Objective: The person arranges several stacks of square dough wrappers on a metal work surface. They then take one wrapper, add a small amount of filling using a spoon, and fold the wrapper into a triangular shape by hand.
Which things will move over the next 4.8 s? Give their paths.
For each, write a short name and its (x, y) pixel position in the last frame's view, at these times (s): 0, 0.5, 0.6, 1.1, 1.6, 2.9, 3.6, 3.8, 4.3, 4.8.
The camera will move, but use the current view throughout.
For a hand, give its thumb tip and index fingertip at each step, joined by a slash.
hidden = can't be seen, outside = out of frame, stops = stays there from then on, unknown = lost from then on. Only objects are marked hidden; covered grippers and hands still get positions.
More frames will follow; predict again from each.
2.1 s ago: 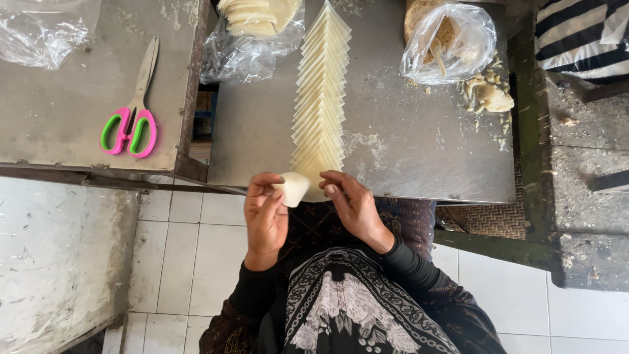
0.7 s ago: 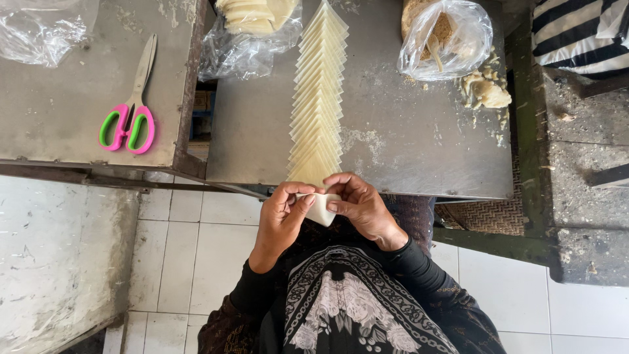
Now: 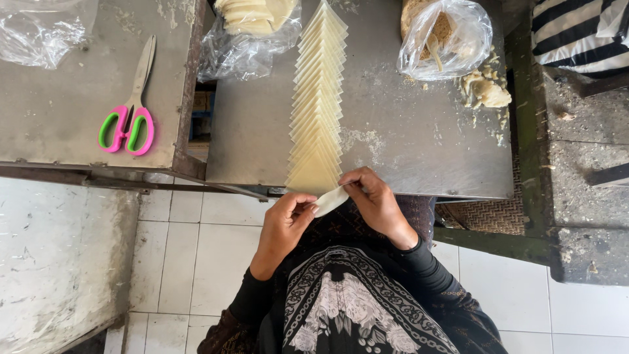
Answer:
pale dough wrapper: (330, 201) (312, 194) (312, 194) (311, 194) (309, 192) (321, 182) stops
left hand: (315, 207)/(313, 199) (296, 203)/(292, 197) (296, 202)/(292, 196) (293, 200)/(287, 194) (290, 197)/(284, 192) (302, 156)/(299, 136) stops
right hand: (346, 187)/(342, 181) (319, 174)/(325, 152) (320, 174)/(327, 151) (319, 177)/(325, 151) (318, 178)/(319, 161) (488, 116)/(482, 94) (488, 118)/(488, 93) (490, 116)/(482, 92) (486, 110)/(480, 91) (493, 108)/(480, 92)

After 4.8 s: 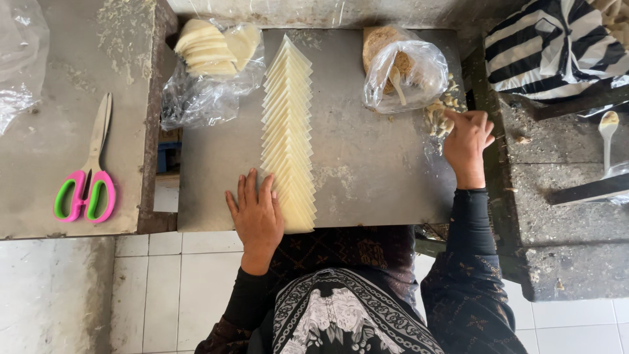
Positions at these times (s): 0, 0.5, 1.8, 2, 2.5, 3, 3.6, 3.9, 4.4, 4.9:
left hand: (273, 194)/(269, 175) (274, 194)/(269, 175) (276, 195)/(270, 176) (278, 194)/(271, 176) (279, 195)/(273, 179) (278, 195)/(272, 177) (278, 194)/(273, 177) (277, 193)/(271, 177) (275, 178)/(270, 163) (279, 144)/(276, 125)
right hand: (455, 131)/(442, 116) (452, 130)/(436, 119) (309, 224)/(291, 190) (322, 219)/(295, 190) (325, 203)/(298, 181) (314, 207)/(283, 198) (315, 178)/(286, 169) (316, 171)/(285, 161) (316, 168)/(284, 159) (309, 158)/(280, 149)

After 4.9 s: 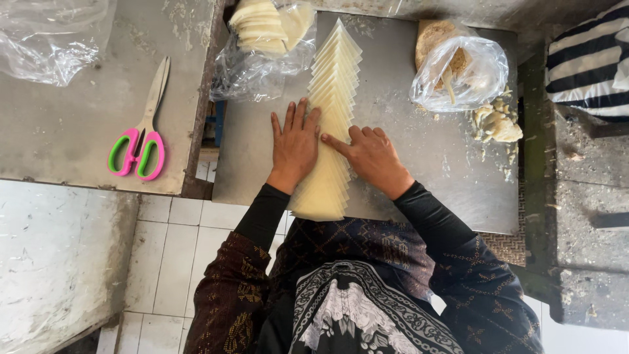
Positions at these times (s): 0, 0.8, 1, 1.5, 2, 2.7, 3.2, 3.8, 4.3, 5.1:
left hand: (316, 129)/(316, 109) (315, 130)/(316, 109) (314, 128)/(316, 110) (317, 128)/(316, 110) (317, 128)/(317, 110) (320, 101)/(318, 90) stops
right hand: (347, 146)/(319, 134) (336, 133)/(331, 111) (326, 141)/(325, 116) (335, 138)/(342, 108) (334, 134)/(328, 113) (334, 108)/(328, 89) (337, 100)/(336, 76) (495, 151)/(487, 124) (493, 132)/(485, 110) (494, 136)/(478, 123)

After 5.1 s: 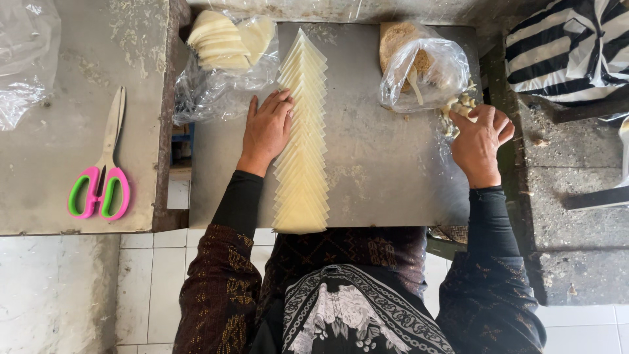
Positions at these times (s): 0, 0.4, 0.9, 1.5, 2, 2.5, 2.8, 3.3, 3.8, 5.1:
left hand: (290, 112)/(291, 104) (290, 112)/(291, 104) (289, 114)/(289, 104) (290, 111)/(289, 105) (291, 111)/(289, 96) (290, 109)/(290, 101) (288, 94)/(290, 77) (292, 98)/(293, 86) (291, 95)/(293, 88) (290, 93)/(291, 89)
right hand: (466, 133)/(450, 121) (461, 131)/(441, 121) (335, 120)/(314, 105) (329, 112)/(306, 93) (331, 117)/(302, 107) (329, 93)/(300, 86) (334, 88)/(299, 81) (329, 69)/(297, 65) (334, 69)/(304, 53) (327, 63)/(299, 63)

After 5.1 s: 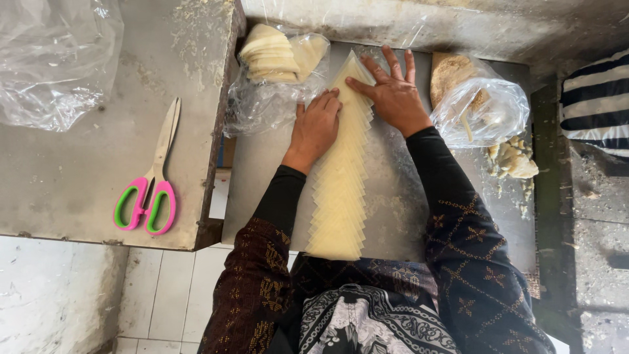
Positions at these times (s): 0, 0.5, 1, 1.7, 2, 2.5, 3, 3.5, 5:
right hand: (377, 85)/(347, 82) (378, 72)/(354, 62) (420, 181)/(385, 167) (513, 168)/(509, 154) (511, 175)/(499, 161) (464, 161)/(448, 152) (376, 99)/(351, 83) (382, 81)/(361, 64) (371, 67)/(358, 53)

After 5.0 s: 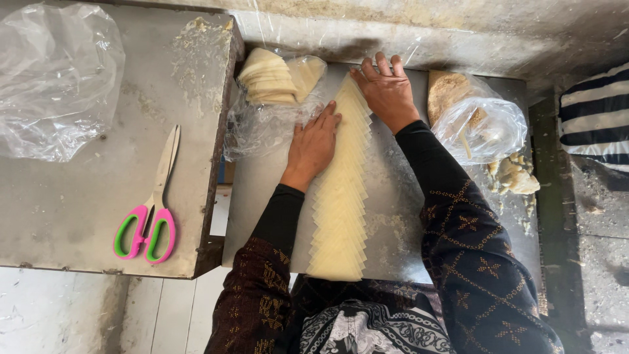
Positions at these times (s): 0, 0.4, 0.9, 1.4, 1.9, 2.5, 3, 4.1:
left hand: (334, 131)/(336, 117) (333, 130)/(336, 118) (333, 132)/(337, 117) (333, 131)/(338, 117) (332, 126)/(336, 111) (329, 119)/(329, 110) stops
right hand: (368, 82)/(354, 69) (374, 81)/(355, 68) (381, 86)/(354, 74) (390, 98)/(376, 78) (399, 126)/(390, 110) (465, 229)/(463, 215) (450, 238)/(451, 223) (443, 231)/(445, 215)

